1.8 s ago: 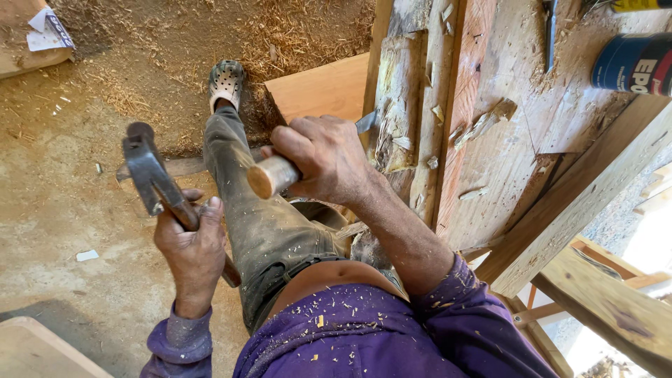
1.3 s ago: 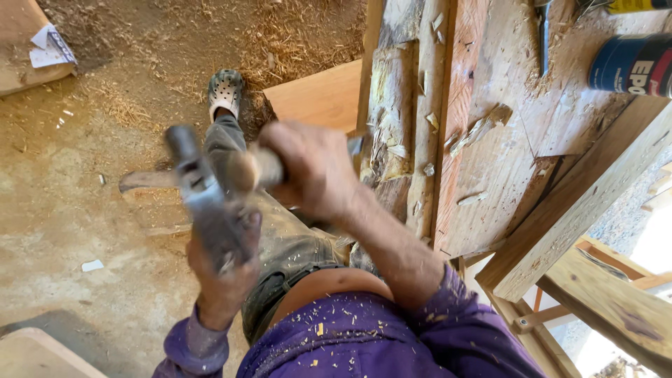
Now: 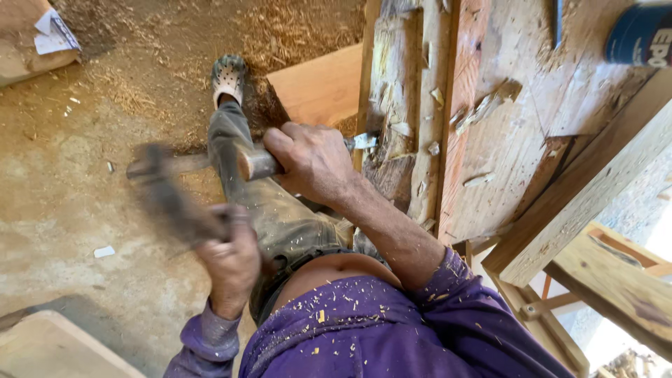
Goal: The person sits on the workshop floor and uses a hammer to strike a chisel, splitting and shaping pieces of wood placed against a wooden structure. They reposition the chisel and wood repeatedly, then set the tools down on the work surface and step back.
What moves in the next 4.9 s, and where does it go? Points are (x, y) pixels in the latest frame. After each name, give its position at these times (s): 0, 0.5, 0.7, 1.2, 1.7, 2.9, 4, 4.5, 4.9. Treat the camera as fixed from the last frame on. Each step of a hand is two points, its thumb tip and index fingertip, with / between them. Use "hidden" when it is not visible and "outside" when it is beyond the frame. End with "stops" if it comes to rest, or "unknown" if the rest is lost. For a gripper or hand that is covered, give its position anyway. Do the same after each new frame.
claw hammer with wooden handle: (184, 210) (198, 214) (189, 219) (137, 228) (241, 179) (207, 218) (192, 289) (282, 225) (222, 239)
wood chisel with wooden handle: (304, 153) (318, 176) (321, 165) (321, 146) (323, 140) (336, 205) (332, 181) (346, 182) (351, 175)
left hand: (235, 206)/(235, 210) (234, 216)/(216, 214) (232, 225)/(220, 223) (209, 210)/(201, 213) (261, 208)/(247, 195) (235, 222)/(221, 219) (240, 240)/(230, 240) (289, 246)/(276, 237) (274, 226)/(266, 224)
right hand: (271, 168)/(273, 146) (287, 193)/(291, 180) (293, 187)/(290, 167) (291, 164)/(295, 143) (286, 160)/(289, 136) (294, 235)/(301, 225) (298, 202)/(296, 182) (308, 200)/(308, 179) (309, 195)/(318, 180)

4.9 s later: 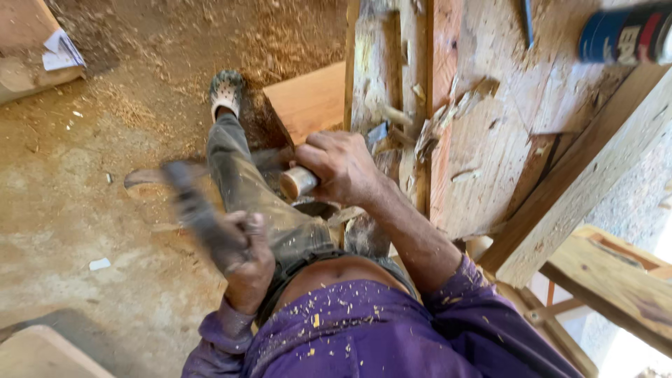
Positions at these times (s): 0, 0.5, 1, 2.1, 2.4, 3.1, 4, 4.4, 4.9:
claw hammer with wooden handle: (210, 226) (220, 203) (192, 242) (195, 217) (214, 193) (265, 203) (271, 181) (193, 207) (201, 235)
wood chisel with wooden handle: (334, 160) (328, 203) (327, 156) (330, 139) (326, 176) (329, 153) (336, 141) (326, 160) (336, 159)
left hand: (262, 215)/(254, 212) (248, 217)/(231, 217) (250, 222)/(240, 221) (272, 202)/(259, 198) (249, 198)/(236, 200) (292, 228)/(270, 219) (287, 207)/(271, 196) (235, 215)/(225, 216) (256, 222)/(243, 219)
right hand: (294, 181)/(301, 164) (294, 228)/(298, 213) (304, 189)/(298, 168) (298, 159)/(301, 139) (284, 198)/(300, 186) (294, 174)/(293, 155) (295, 169)/(294, 144) (286, 181)/(294, 169) (303, 181)/(310, 162)

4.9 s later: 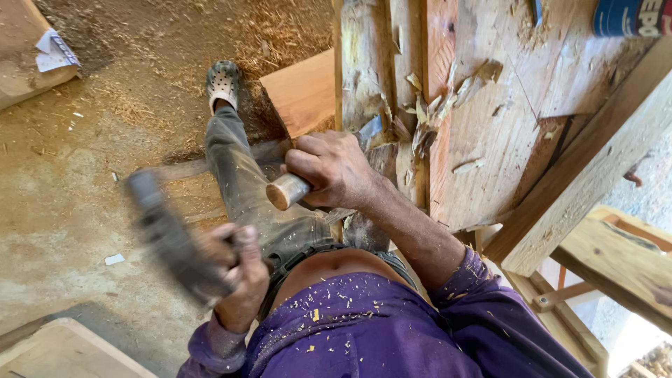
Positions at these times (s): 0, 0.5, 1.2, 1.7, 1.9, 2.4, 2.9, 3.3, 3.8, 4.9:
claw hammer with wooden handle: (189, 247) (259, 203) (234, 190) (221, 193) (209, 188) (182, 195) (186, 191) (218, 167) (247, 142) (362, 232)
wood chisel with wooden handle: (323, 163) (330, 163) (321, 161) (326, 163) (331, 161) (319, 147) (323, 140) (414, 157) (471, 210) (504, 227)
left hand: (245, 230)/(231, 228) (277, 232)/(254, 220) (263, 213)/(248, 213) (252, 213)/(234, 212) (244, 207)/(225, 207) (234, 208)/(222, 206) (237, 187)/(226, 189) (246, 183)/(231, 177) (276, 163)/(259, 156) (344, 247)/(343, 239)
right hand: (291, 187)/(296, 168) (286, 180)/(301, 168) (289, 186)/(292, 171) (295, 193)/(293, 172) (304, 190)/(305, 172) (277, 170)/(282, 156) (285, 163)/(292, 145) (368, 145)/(387, 112) (427, 191)/(442, 196) (476, 208)/(506, 193)

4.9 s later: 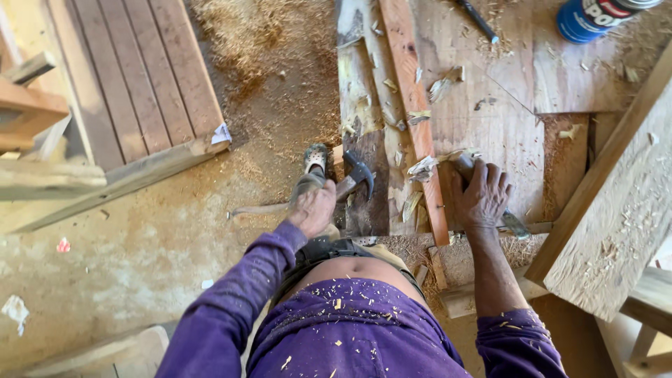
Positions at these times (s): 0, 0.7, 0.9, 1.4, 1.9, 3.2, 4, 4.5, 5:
claw hammer with wooden handle: (344, 186) (345, 187) (344, 186) (327, 188) (286, 173) (258, 159) (250, 156) (239, 103) (254, 116)
wood chisel with wooden handle: (486, 191) (484, 192) (479, 190) (460, 135) (278, 11) (267, 77) (265, 75) (255, 71) (288, 84)
left hand: (328, 196)/(327, 189) (329, 203)/(328, 196) (327, 205)/(326, 196) (318, 197)/(316, 189) (278, 183)/(275, 183) (263, 167)/(259, 172) (255, 163)/(250, 169) (238, 121)/(231, 124) (254, 129)/(250, 134)
right hand: (450, 170)/(476, 153) (451, 171)/(474, 155) (448, 168)/(471, 156) (450, 122)/(464, 129) (270, 13)/(285, 12) (261, 106)/(259, 93) (260, 105)/(262, 91) (255, 99)/(243, 86) (281, 108)/(282, 99)

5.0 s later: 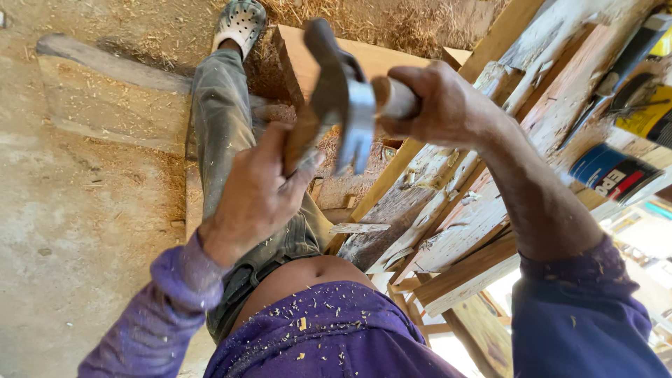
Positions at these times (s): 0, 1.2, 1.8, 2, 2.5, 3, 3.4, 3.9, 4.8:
claw hammer with wooden handle: (320, 113) (299, 149) (296, 136) (273, 116) (371, 141) (149, 158) (249, 112) (248, 163) (269, 143)
wood chisel with wooden handle: (415, 100) (449, 129) (451, 89) (456, 104) (449, 126) (429, 117) (509, 74) (431, 143) (449, 99)
left hand: (317, 153)/(297, 146) (317, 185)/(293, 180) (324, 185)/(295, 175) (309, 169)/(286, 163) (363, 179)/(347, 157) (320, 153)/(305, 155) (277, 169)/(265, 171) (282, 203)/(264, 198) (295, 188)/(278, 179)
right hand: (375, 128)/(379, 101) (407, 159)/(417, 137) (408, 126)/(412, 123) (415, 140)/(423, 117) (403, 160)/(400, 119) (388, 144)/(394, 114) (448, 105)/(454, 82) (386, 172)/(399, 152) (405, 140)/(415, 121)

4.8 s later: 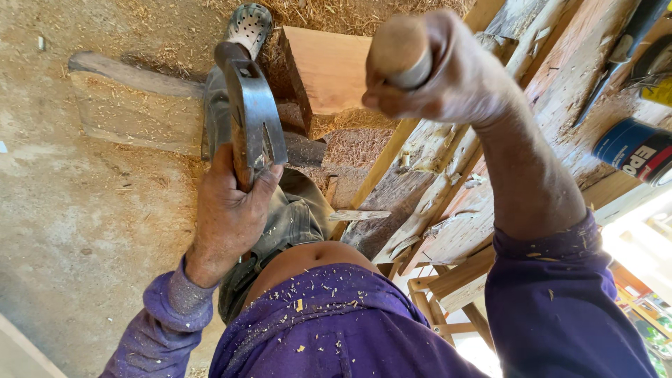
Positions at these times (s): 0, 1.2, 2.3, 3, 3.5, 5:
claw hammer with wooden handle: (248, 126) (268, 130) (223, 120) (224, 129) (238, 109) (322, 97)
wood chisel with wooden handle: (410, 65) (389, 96) (518, 102) (415, 114) (416, 107) (400, 111)
left hand: (276, 169)/(260, 161) (301, 186)/(300, 161) (252, 158)/(238, 156) (252, 168)/(237, 165) (269, 154)/(250, 145) (304, 165)/(286, 164)
right hand: (370, 110)/(379, 90) (349, 133)/(348, 100) (486, 117)/(486, 110) (362, 141)/(379, 127) (367, 131)/(385, 119) (362, 139)/(349, 99)

